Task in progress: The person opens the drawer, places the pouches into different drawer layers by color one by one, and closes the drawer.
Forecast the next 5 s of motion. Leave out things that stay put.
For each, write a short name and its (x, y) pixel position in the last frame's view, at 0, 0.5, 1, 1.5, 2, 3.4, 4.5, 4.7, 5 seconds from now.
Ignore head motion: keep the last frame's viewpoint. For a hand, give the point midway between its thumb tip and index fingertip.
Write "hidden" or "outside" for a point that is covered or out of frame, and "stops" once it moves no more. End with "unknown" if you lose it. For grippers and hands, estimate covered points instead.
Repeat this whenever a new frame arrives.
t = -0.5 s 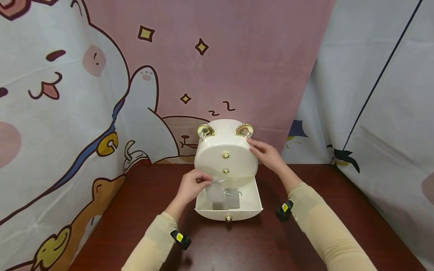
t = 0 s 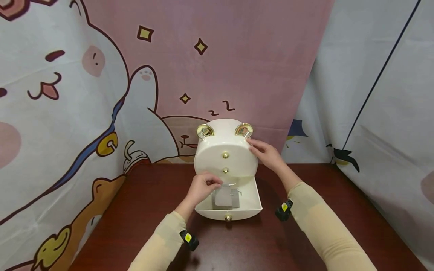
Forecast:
cream drawer with gold knob: (228, 205) (228, 205) (228, 205) (228, 205) (228, 205) (228, 204) (227, 190) (227, 188) (227, 185)
left hand: (226, 185) (232, 185) (228, 189) (230, 199) (234, 217) (235, 220) (232, 201) (232, 198) (233, 194)

